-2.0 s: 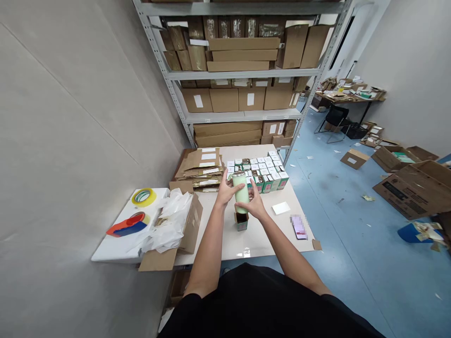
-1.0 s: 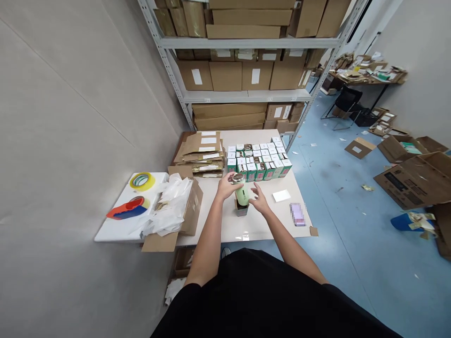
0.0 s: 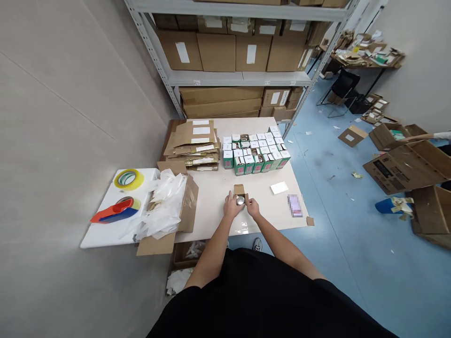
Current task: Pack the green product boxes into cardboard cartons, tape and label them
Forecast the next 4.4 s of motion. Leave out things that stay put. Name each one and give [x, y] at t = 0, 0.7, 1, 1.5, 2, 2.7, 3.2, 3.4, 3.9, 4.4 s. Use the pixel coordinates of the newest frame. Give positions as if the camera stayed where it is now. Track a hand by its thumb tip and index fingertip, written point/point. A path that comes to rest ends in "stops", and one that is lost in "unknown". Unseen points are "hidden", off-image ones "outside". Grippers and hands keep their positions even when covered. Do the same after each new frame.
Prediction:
green product box with white lid: [240, 201] [238, 201] [239, 203] [239, 202] [237, 201] [222, 189] stops
left hand: [243, 204]/[238, 196] [235, 200]/[235, 191] [236, 206]/[238, 198] [236, 205]/[239, 198] [233, 206]/[235, 195] [218, 195]/[220, 184] [206, 187]/[205, 179] [180, 189]/[179, 180] [105, 241]/[99, 233] [78, 262]/[75, 254]
right hand: [247, 200]/[248, 203] [243, 208]/[243, 197] [244, 205]/[244, 197] [244, 205]/[243, 201] [242, 206]/[240, 198] [226, 200]/[223, 187] [221, 191]/[223, 185] [198, 190]/[198, 183] [124, 217]/[118, 213] [126, 215]/[123, 214]

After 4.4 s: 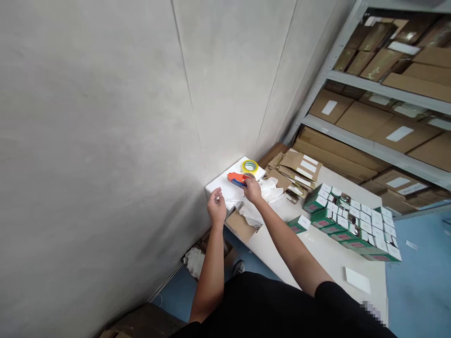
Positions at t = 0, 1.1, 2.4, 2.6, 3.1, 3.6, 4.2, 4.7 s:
orange and blue tape dispenser: [239, 180] [334, 278] [333, 296] stops
small cardboard carton with white labels: [302, 165] [302, 165] [302, 165] [302, 165] [302, 165] [300, 160] [299, 164] [320, 148]
left hand: [221, 195]/[221, 188] [323, 238]/[317, 226] [322, 220]/[316, 208] [312, 200]/[308, 190] [303, 169]/[301, 163] [290, 162]/[287, 158] [288, 157]/[288, 157] [302, 147]/[301, 146]
right hand: [243, 186]/[242, 184] [339, 287]/[337, 284] [340, 232]/[338, 222] [329, 213]/[329, 205] [311, 180]/[313, 173] [304, 175]/[306, 170] [298, 179]/[300, 176] unknown

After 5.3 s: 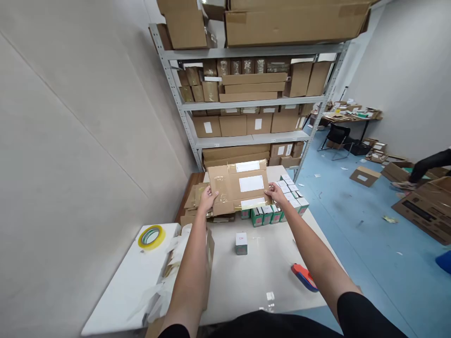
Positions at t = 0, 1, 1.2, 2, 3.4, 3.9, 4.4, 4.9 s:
small cardboard carton with white labels: [240, 186] [264, 258] [260, 269] [268, 271] [265, 271] [267, 271] [267, 273] [264, 275]
left hand: [220, 191]/[216, 187] [244, 269]/[238, 261] unknown
right hand: [265, 190]/[268, 186] [293, 262]/[291, 254] [287, 272]/[284, 261] [289, 289]/[287, 275] [280, 273]/[286, 258] [278, 276]/[280, 258] [282, 280]/[285, 262] [280, 283]/[281, 262]

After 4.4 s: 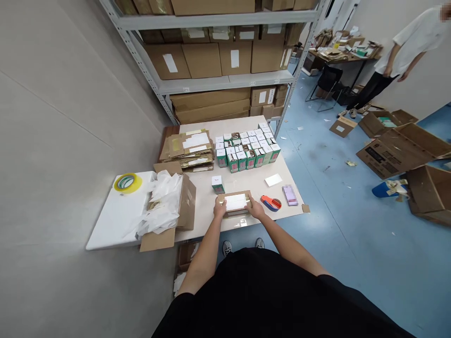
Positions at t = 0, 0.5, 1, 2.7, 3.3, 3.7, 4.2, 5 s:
orange and blue tape dispenser: [271, 203] [271, 203] [268, 201] hidden [259, 206] stops
small cardboard carton with white labels: [235, 204] [233, 206] [235, 205] [255, 208] [252, 210] stops
left hand: [225, 200]/[220, 197] [223, 202]/[217, 200] [226, 202]/[219, 199] [244, 203]/[236, 200] [242, 204]/[236, 199] [252, 193]/[254, 203] [260, 192]/[258, 193] [254, 195]/[250, 194]
right hand: [246, 206]/[250, 195] [244, 208]/[247, 195] [273, 201]/[274, 193] unknown

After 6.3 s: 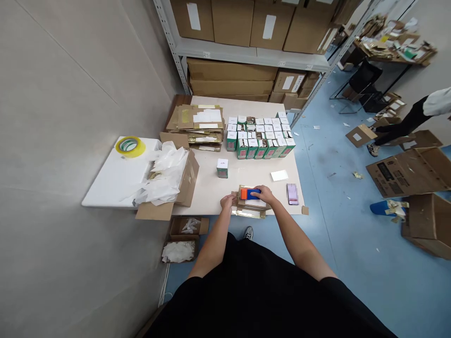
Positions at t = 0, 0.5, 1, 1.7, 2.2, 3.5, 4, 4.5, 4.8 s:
orange and blue tape dispenser: [250, 194] [250, 195] [249, 195] [248, 196] [249, 196] [291, 201] [275, 201] [280, 196] [280, 196]
left hand: [236, 194]/[233, 195] [239, 194]/[237, 195] [239, 196]/[235, 196] [242, 205]/[242, 190] [242, 204]/[243, 189] [242, 203]/[241, 187] [242, 203]/[241, 187] [245, 201]/[242, 187] [246, 195]/[243, 187]
right hand: [250, 193]/[252, 190] [250, 193]/[252, 191] [249, 194]/[251, 191] [250, 196]/[255, 195] [250, 195]/[256, 194] [291, 201]/[297, 201] [278, 199]/[279, 201] [270, 197]/[270, 199] [267, 198]/[269, 200]

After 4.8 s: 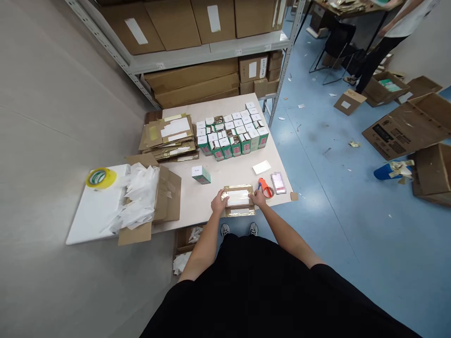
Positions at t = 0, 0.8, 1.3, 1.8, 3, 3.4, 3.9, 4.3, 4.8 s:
small cardboard carton with white labels: [238, 200] [232, 191] [233, 194] [233, 188] [235, 190] [233, 192] [229, 195] [209, 201] [188, 214]
left hand: [228, 197]/[224, 189] [213, 188]/[213, 188] [225, 203]/[221, 197] [223, 202]/[215, 190] [228, 200]/[225, 199] [226, 203]/[226, 204] [222, 208]/[222, 210] [207, 217]/[206, 218] [188, 228]/[188, 229]
right hand: [250, 194]/[253, 196] [248, 185]/[251, 189] [246, 197]/[249, 191] [249, 198]/[252, 185] [248, 200]/[253, 187] [248, 200]/[248, 191] [245, 201]/[245, 197] [225, 200]/[226, 189] [158, 192]/[152, 184]

